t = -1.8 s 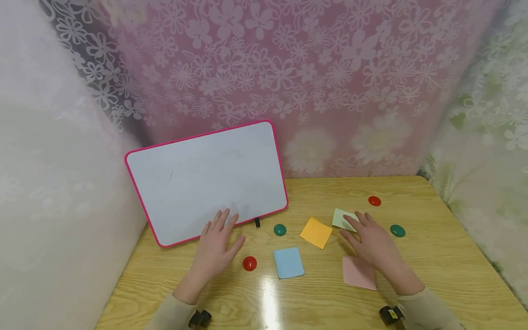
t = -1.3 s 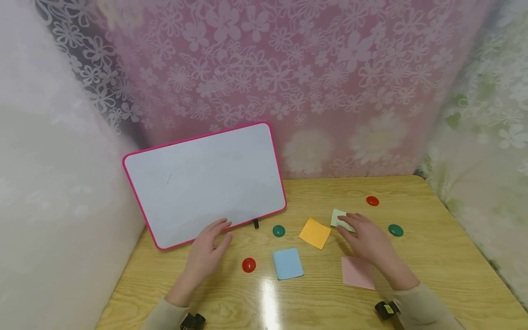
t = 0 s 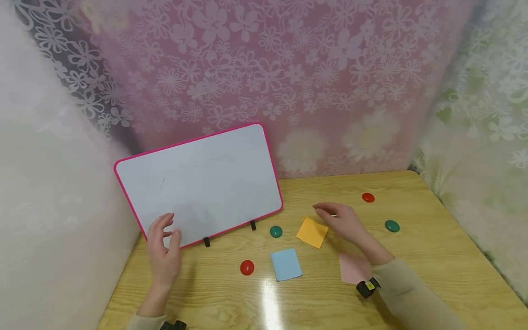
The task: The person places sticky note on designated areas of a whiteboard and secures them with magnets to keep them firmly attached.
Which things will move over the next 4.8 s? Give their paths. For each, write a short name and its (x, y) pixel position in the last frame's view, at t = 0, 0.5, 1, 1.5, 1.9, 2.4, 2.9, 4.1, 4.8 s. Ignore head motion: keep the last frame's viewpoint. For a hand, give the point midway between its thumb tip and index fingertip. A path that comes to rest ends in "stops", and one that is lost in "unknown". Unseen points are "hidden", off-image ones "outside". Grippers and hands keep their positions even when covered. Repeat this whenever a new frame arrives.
pink-framed whiteboard: (202, 189) (202, 189) (202, 189) (202, 189) (203, 191) (203, 191) (202, 191) (206, 190) (215, 187)
left hand: (182, 223) (166, 222) (156, 222) (148, 222) (145, 225) (148, 227) (150, 231) (154, 231) (164, 225)
right hand: (320, 208) (312, 202) (305, 197) (296, 190) (292, 182) (283, 177) (281, 181) (283, 184) (292, 185)

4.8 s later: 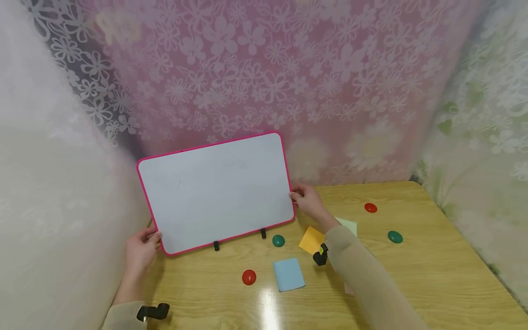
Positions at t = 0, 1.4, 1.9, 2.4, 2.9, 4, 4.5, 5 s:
pink-framed whiteboard: (219, 193) (241, 186) (244, 183) stops
left hand: (166, 232) (186, 214) (189, 209) stops
right hand: (295, 193) (314, 191) (317, 193) (318, 193) (318, 193) (318, 193) (318, 194) (325, 197)

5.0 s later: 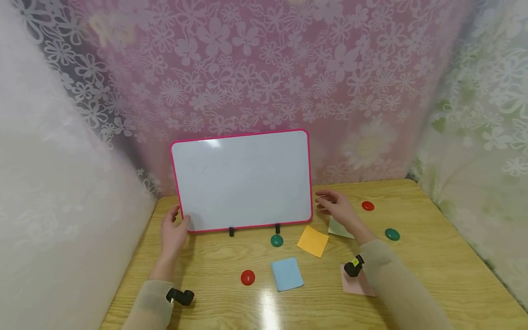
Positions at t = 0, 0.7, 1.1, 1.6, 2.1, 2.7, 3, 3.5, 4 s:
left hand: (190, 211) (185, 214) (194, 212) (218, 215) (246, 227) (272, 249) (280, 258) (283, 262) (283, 266)
right hand: (322, 196) (333, 199) (344, 208) (356, 214) (363, 214) (370, 220) (377, 221) (385, 224) (390, 230)

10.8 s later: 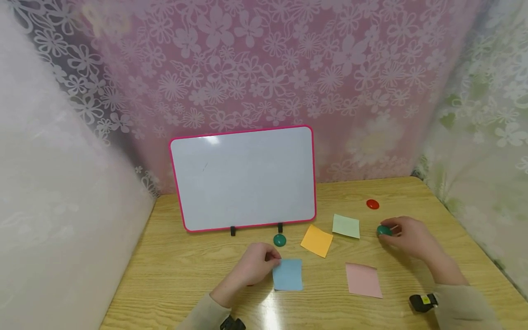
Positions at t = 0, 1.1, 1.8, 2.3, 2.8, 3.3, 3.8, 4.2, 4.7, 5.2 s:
blue sticky note: (288, 274) (271, 265) (266, 256) (252, 247) (239, 235) (233, 227) (226, 213) (220, 205) (213, 196) (215, 187)
round green magnet: (384, 230) (364, 225) (349, 224) (328, 219) (301, 215) (283, 212) (269, 203) (254, 196) (243, 185) (228, 177)
left hand: (286, 261) (271, 252) (264, 244) (250, 236) (238, 224) (230, 216) (223, 205) (216, 196) (209, 187) (212, 177)
right hand: (384, 231) (364, 224) (351, 226) (330, 220) (304, 217) (286, 215) (272, 207) (258, 199) (246, 188) (233, 179)

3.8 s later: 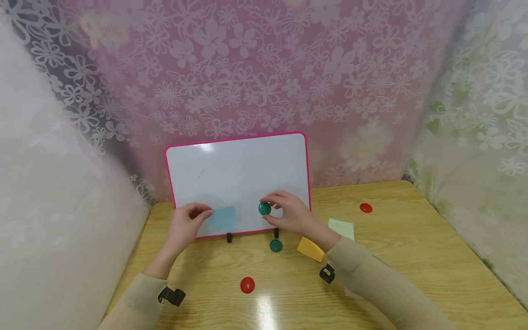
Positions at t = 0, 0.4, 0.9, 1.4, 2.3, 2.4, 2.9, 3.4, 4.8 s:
blue sticky note: (222, 219) (216, 210) (209, 202) (211, 193) (213, 180) (213, 178) (213, 173) stops
round green magnet: (265, 208) (250, 201) (238, 190) (224, 182) (221, 169) (219, 168) (216, 163) stops
left hand: (218, 211) (212, 202) (205, 193) (207, 183) (209, 167) (209, 165) (210, 159) stops
right hand: (268, 211) (254, 204) (242, 193) (229, 185) (225, 171) (224, 170) (221, 163) stops

